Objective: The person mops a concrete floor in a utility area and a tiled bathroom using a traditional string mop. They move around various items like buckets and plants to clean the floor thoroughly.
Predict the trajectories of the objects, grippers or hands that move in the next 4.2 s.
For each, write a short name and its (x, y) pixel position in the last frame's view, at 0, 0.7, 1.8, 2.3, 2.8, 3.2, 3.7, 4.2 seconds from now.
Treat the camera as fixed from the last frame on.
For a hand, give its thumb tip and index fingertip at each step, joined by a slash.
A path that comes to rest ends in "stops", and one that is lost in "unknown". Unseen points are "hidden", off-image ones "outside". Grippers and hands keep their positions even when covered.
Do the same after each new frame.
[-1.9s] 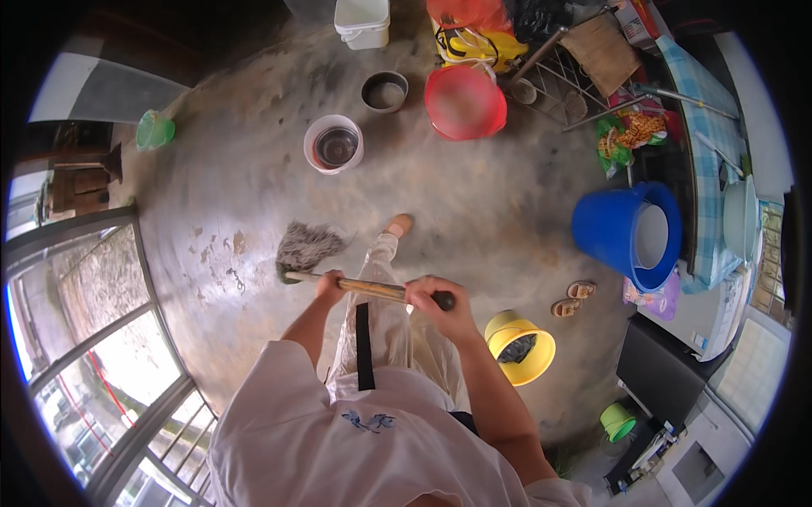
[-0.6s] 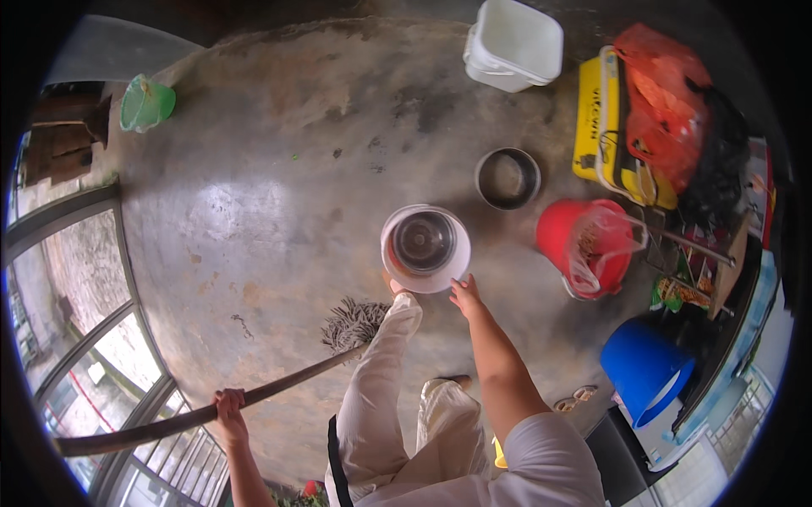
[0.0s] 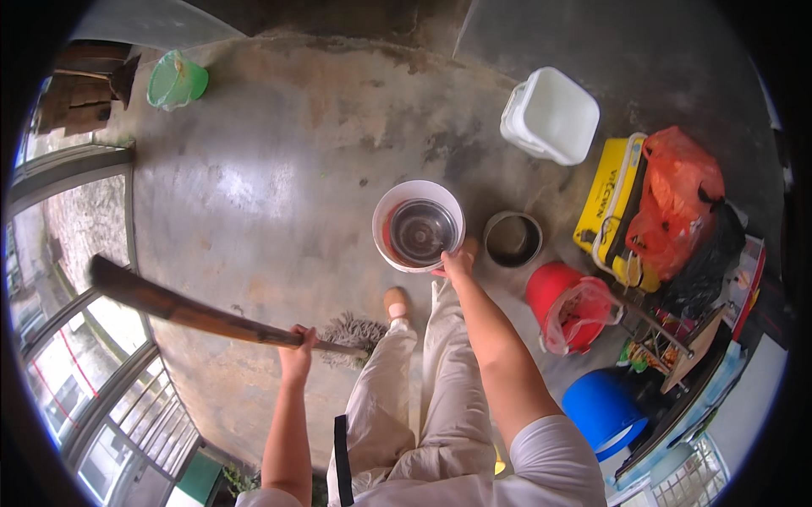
string mop with wooden handle: (273, 336) (310, 327) (409, 457) (500, 506) (588, 495) (590, 493) (527, 493) (512, 487)
pale pink bucket with metal bowl inside: (419, 227) (477, 107) stops
left hand: (312, 333)/(308, 341) (355, 309)/(352, 318) (386, 398)/(381, 389) (489, 455)/(486, 454) (577, 467)/(578, 466) (574, 473)/(578, 471) (505, 464)/(507, 461) (482, 447)/(481, 446)
right hand: (440, 253)/(447, 245) (486, 147)/(497, 146) outside outside outside outside outside outside

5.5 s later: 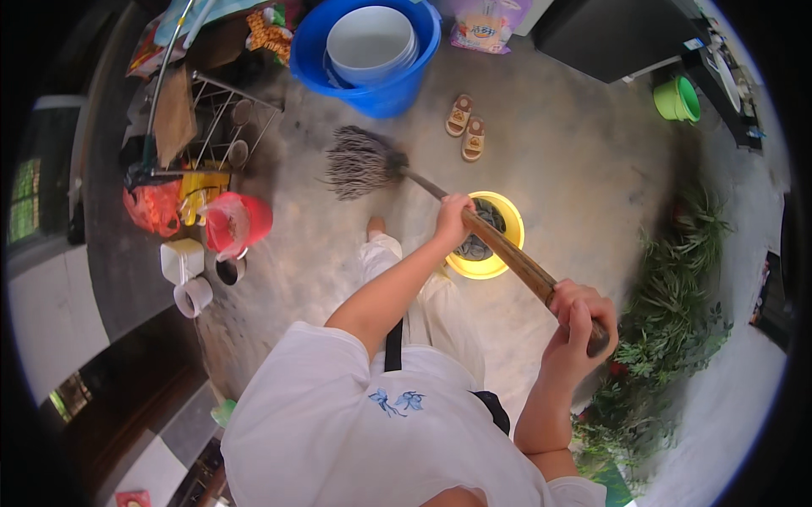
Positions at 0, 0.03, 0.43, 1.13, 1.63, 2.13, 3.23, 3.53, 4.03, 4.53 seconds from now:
string mop with wooden handle: (467, 218) (474, 223) (446, 307) (385, 404) (521, 378) (637, 333) (625, 198) (565, 155) (517, 123) (518, 121)
cream slipper with bear design: (473, 139) (473, 139) (473, 139) (473, 139) (473, 139) (473, 139) (473, 139) (473, 139) (473, 139) (483, 123)
left hand: (471, 215)/(470, 211) (478, 220)/(475, 217) (463, 282)/(462, 277) (397, 379)/(386, 378) (512, 349)/(501, 349) (616, 306)/(612, 303) (599, 197)/(588, 194) (561, 159)/(555, 165) (523, 119)/(513, 121) (525, 118)/(513, 120)
right hand: (580, 300)/(578, 317) (578, 312)/(576, 328) (542, 390)/(538, 397) (400, 417)/(406, 419) (589, 388)/(590, 393) (697, 349)/(697, 355) (664, 164)/(668, 160) (572, 76)/(551, 73) (481, 134)/(478, 128) (481, 126)/(476, 114)

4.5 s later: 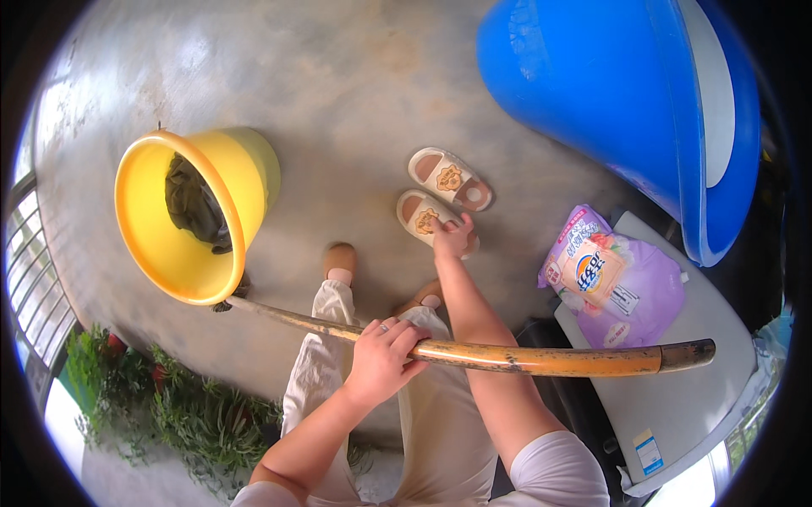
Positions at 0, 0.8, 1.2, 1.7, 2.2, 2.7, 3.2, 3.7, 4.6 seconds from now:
string mop with wooden handle: (419, 349) (424, 344) (414, 350) outside hidden outside outside (213, 481) outside
cream slipper with bear design: (435, 223) (515, 189) (537, 175) stops
cream slipper with bear design: (449, 179) (553, 189) (561, 183) stops
left hand: (425, 362)/(425, 340) (426, 352)/(427, 333) (419, 359)/(418, 343) (357, 415)/(352, 412) (503, 499)/outside (528, 480)/(526, 486) outside (219, 418)/(216, 414) (387, 496)/(391, 501)
right hand: (431, 216)/(456, 211) (544, 198)/(539, 189) (565, 226)/(546, 206) outside unknown

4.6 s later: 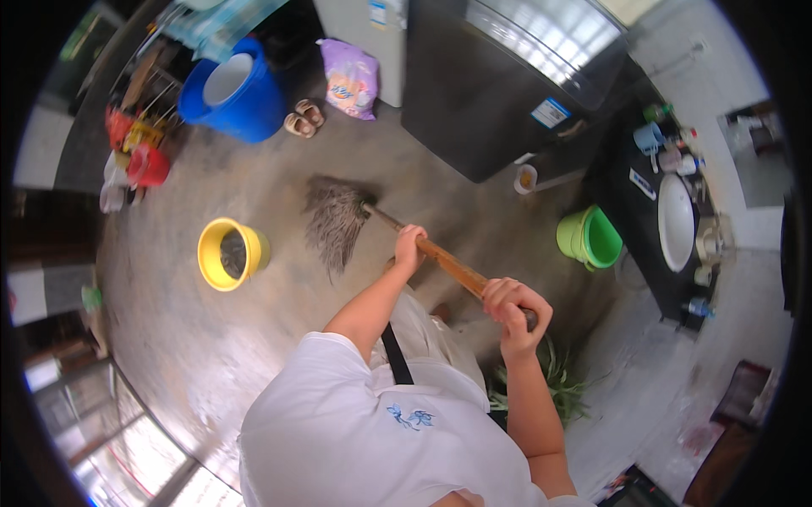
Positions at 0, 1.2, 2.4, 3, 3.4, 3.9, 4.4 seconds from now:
string mop with wooden handle: (424, 245) (393, 245) (605, 366) (588, 367) (529, 387) (542, 359) (493, 340)
left hand: (423, 242)/(422, 238) (374, 256)/(371, 248) (579, 357)/(581, 357) (556, 358)/(566, 355) (491, 374)/(501, 370) (500, 321)/(505, 329) (576, 221)/(566, 226)
right hand: (503, 305)/(502, 315) (478, 273)/(471, 283) (603, 416)/(607, 418) (586, 399)/(586, 403) (523, 439)/(518, 436) (478, 483)/(473, 476) (501, 499)/(494, 498)

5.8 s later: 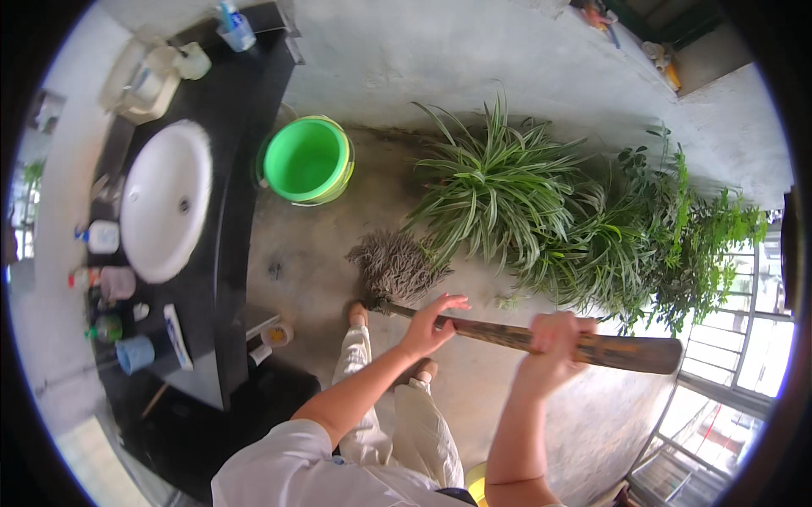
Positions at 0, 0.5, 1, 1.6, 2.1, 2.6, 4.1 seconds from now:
string mop with wooden handle: (459, 326) (464, 399) (353, 329) (420, 348) (373, 337) (311, 307) (481, 365)
left hand: (453, 327)/(462, 300) (452, 368)/(450, 366) (359, 319)/(347, 320) (437, 357)/(435, 353) (369, 331)/(366, 328) (298, 308)/(293, 304) (452, 340)/(461, 328)
right hand: (570, 315)/(566, 338) (591, 479)/(581, 482) (450, 383)/(452, 385) (591, 402)/(582, 402) (481, 402)/(480, 406) (375, 348)/(376, 340) (549, 453)/(543, 460)

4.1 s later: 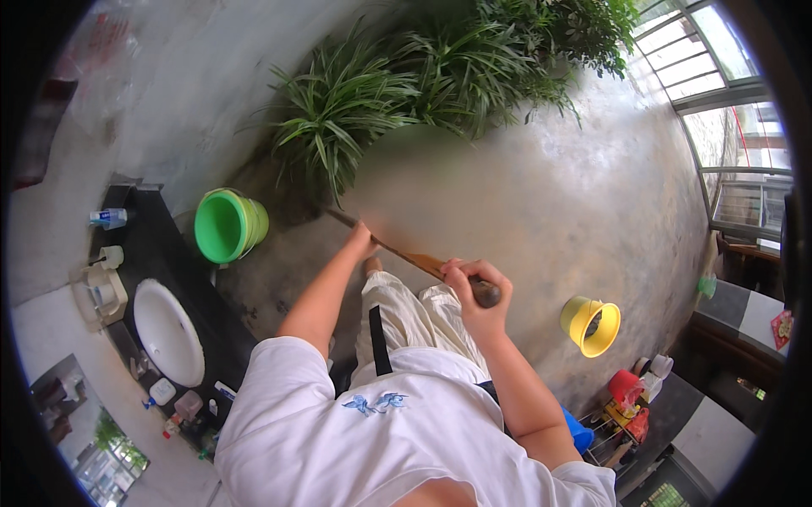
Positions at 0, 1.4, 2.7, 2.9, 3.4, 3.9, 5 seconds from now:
string mop with wooden handle: (381, 245) (642, 138) (565, 195) (564, 212) (609, 180) (659, 124) (684, 87)
left hand: (384, 242)/(381, 229) (610, 137)/(610, 140) (521, 206)/(519, 210) (522, 226)/(521, 229) (565, 200)/(566, 201) (624, 127)/(624, 129) (661, 92)/(661, 93)
right hand: (454, 272)/(457, 280) (700, 154)/(700, 157) (638, 166)/(632, 164) (629, 172)/(623, 173) (659, 141)/(654, 141) (703, 121)/(702, 119) (717, 92)/(716, 91)

